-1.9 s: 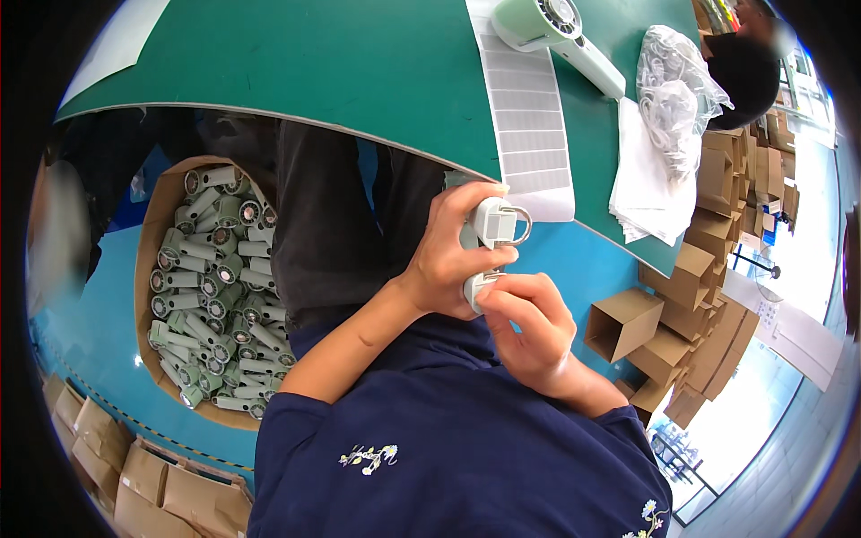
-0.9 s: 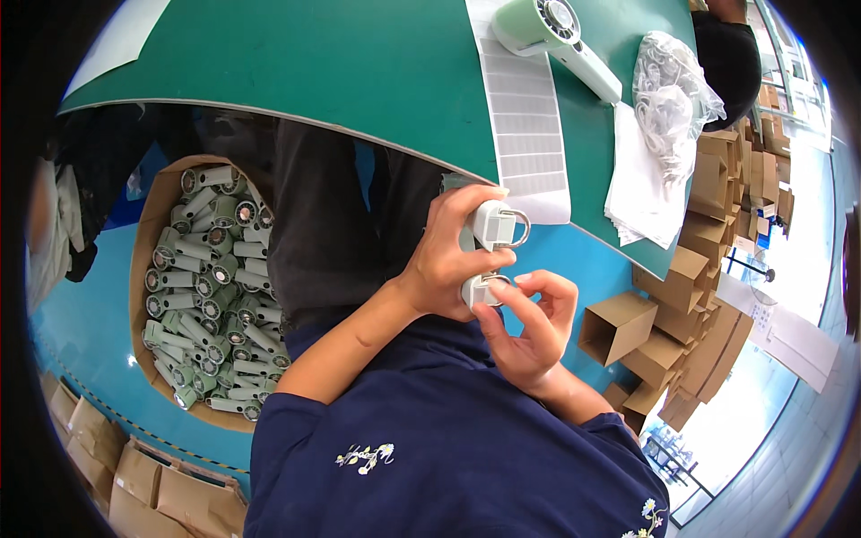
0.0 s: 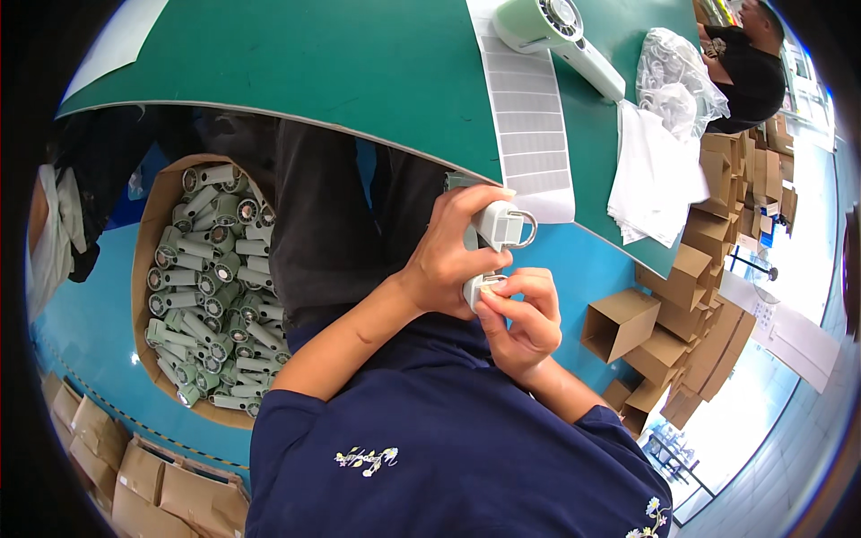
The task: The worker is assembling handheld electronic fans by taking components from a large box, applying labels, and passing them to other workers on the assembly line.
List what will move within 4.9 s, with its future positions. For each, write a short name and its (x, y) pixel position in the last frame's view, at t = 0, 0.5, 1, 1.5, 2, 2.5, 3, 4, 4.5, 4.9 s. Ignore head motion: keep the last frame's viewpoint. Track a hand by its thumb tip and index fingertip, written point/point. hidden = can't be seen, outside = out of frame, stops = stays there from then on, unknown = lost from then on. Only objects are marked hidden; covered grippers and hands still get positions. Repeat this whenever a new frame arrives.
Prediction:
pair of mint-green handheld fans: (490, 253) (490, 253) (453, 259) hidden hidden hidden hidden hidden hidden hidden
long white label strip: (527, 118) (527, 118) (527, 118) (527, 118) (527, 118) (527, 118) (534, 48) (495, 60) (514, 76) (514, 61)
single mint-green handheld fan: (558, 39) (558, 39) (558, 39) (558, 39) (558, 39) (558, 39) (558, 39) (544, 69) (553, 77) (561, 83)
left hand: (503, 289)/(501, 259) (504, 284)/(504, 258) (472, 287)/(483, 264) unknown
right hand: (475, 302)/(483, 296) (477, 297)/(499, 274) (536, 262)/(547, 249) (538, 177)/(545, 167) (536, 195)/(543, 176) (537, 199)/(543, 187) (574, 133)/(612, 92) (547, 112)/(557, 63) (572, 112)/(584, 68) (623, 205)/(641, 174)

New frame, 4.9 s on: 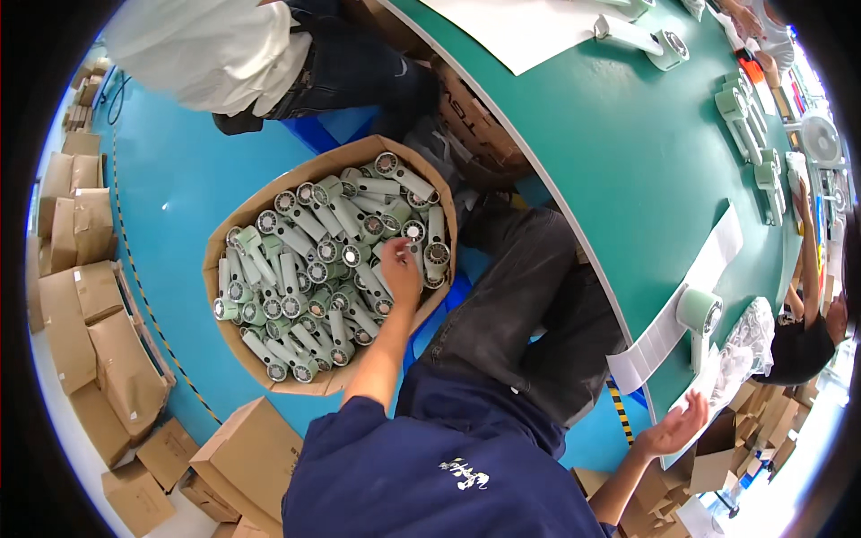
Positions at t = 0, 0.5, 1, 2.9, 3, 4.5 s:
pair of mint-green handheld fans: hidden hidden (400, 223) (559, 424) (561, 423) (568, 419)
left hand: (407, 255)/(404, 244) (403, 271)/(416, 264) (409, 243)/(395, 213) (538, 431)/(570, 418) (541, 432)/(570, 416) (561, 442)/(588, 433)
right hand: (681, 407)/(700, 394) (644, 407)/(650, 393) (638, 409)/(637, 399) (580, 441)/(596, 430) (583, 436)/(598, 426) (636, 397)/(660, 379)

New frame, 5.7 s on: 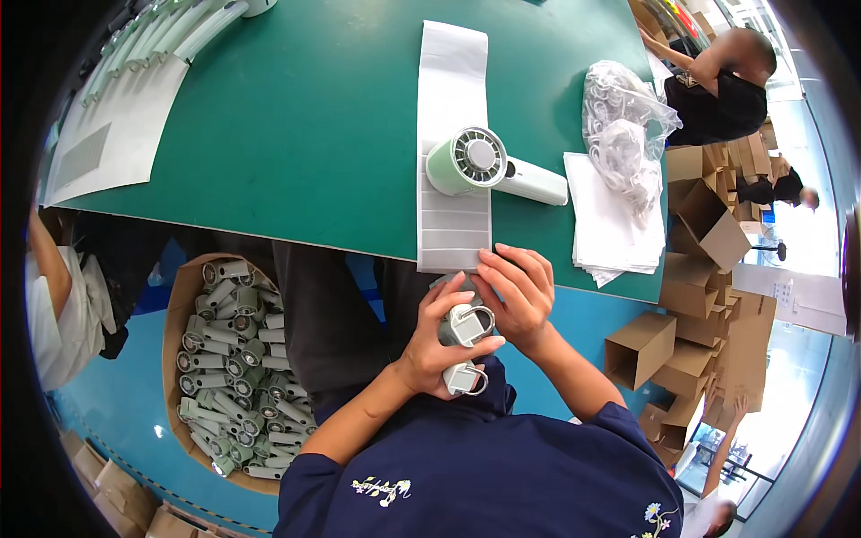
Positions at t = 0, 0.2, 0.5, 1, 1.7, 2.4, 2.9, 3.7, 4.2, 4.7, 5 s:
pair of mint-green handheld fans: (464, 346) (466, 341) (466, 338) (469, 338) (472, 338) (485, 334) stops
left hand: (481, 368)/(495, 345) (480, 366)/(500, 340) (477, 365)/(501, 332) (480, 365)/(503, 331) (480, 367)/(494, 336) (494, 361)/(510, 332) (494, 361)/(511, 332) (493, 362)/(510, 334) (493, 362)/(514, 330) (498, 360)/(513, 327) (501, 355)/(513, 325)
right hand: (480, 276)/(485, 265) (480, 276)/(485, 267) (480, 277)/(485, 268) (484, 285)/(489, 277) (494, 331)/(493, 321) (505, 324)/(503, 316) (502, 317)/(501, 311) (498, 316)/(495, 305) (511, 316)/(508, 299) (499, 382)/(501, 372) (493, 374)/(494, 366)

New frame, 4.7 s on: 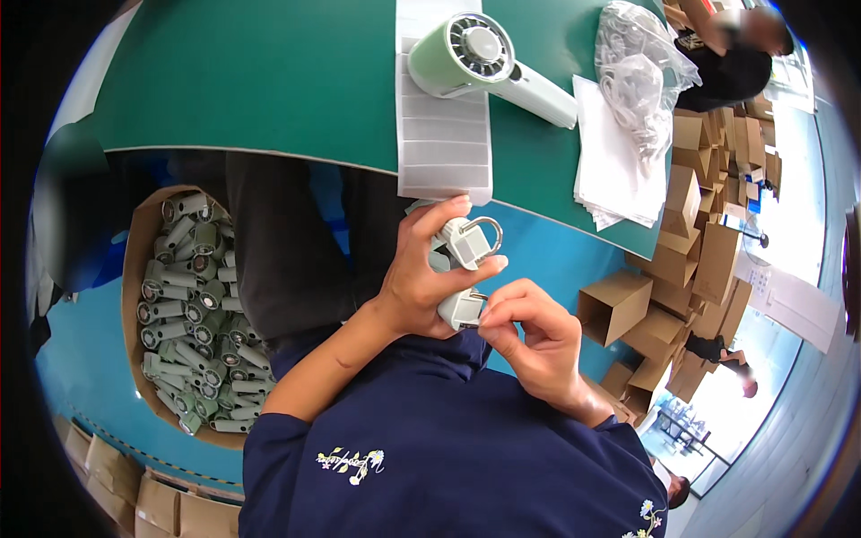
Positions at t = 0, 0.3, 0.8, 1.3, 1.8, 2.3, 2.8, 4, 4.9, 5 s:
pair of mint-green handheld fans: (460, 272) (461, 269) (459, 269) (459, 269) (458, 268) (461, 269) (398, 287) hidden outside outside
right hand: (480, 331)/(484, 320) (473, 322)/(475, 312) (469, 318)/(473, 307) (468, 313)/(473, 303) (468, 312)/(472, 301) (466, 307)/(491, 268) (526, 213)/(540, 191) (517, 159)/(523, 145) (532, 157)/(530, 151) (539, 157)/(532, 152)

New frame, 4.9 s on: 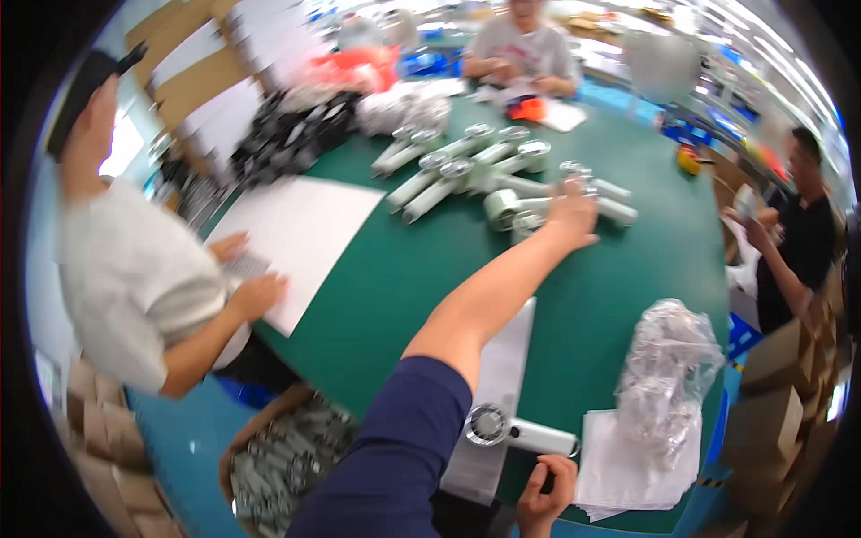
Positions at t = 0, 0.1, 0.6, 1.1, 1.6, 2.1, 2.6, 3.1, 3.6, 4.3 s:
pair of mint-green handheld fans: hidden hidden hidden (342, 509) (364, 506) (316, 480) (443, 533) (460, 529) (468, 531) (448, 530)
left hand: (595, 242)/(593, 199) (598, 239)/(593, 199) (287, 487)/(286, 487) (350, 513)/(331, 511) (372, 515)/(370, 502) (327, 488)/(320, 477) outside/(467, 530) outside/(469, 515) outside outside/(471, 537)
right hand: (544, 464)/(544, 460) (553, 463)/(549, 459) (582, 449)/(576, 440) (612, 427)/(615, 417) (611, 429)/(615, 420) (542, 503)/(543, 493) outside/(446, 526) (491, 528)/(484, 518) (505, 519)/(495, 510) (482, 485)/(483, 470)

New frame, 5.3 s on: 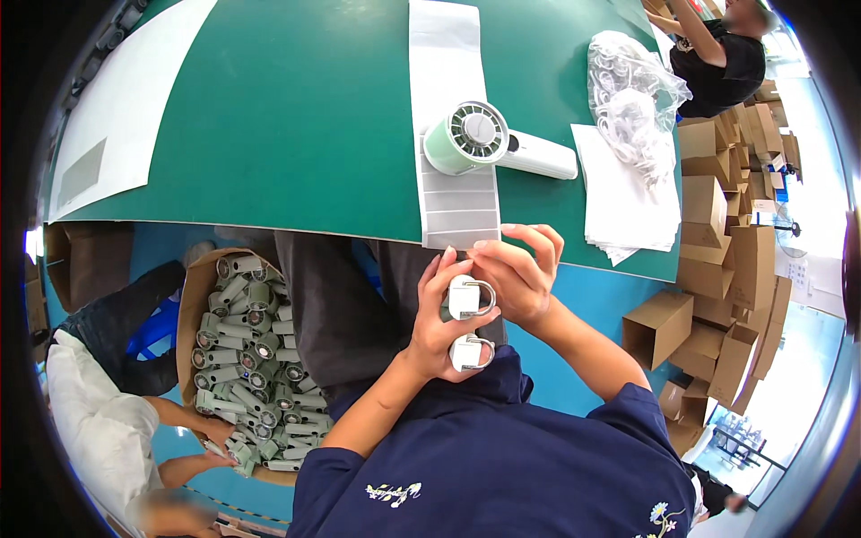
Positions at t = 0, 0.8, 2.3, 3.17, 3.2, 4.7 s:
pair of mint-green handheld fans: (467, 320) (484, 338) (488, 332) (488, 331) stops
left hand: (493, 350)/(498, 312) (501, 361)/(507, 334) (499, 355)/(506, 324) stops
right hand: (475, 265)/(476, 254) (516, 342)/(523, 331) (507, 320)/(510, 312) (506, 309)/(508, 300) (506, 310)/(508, 302) (527, 318)/(530, 290)

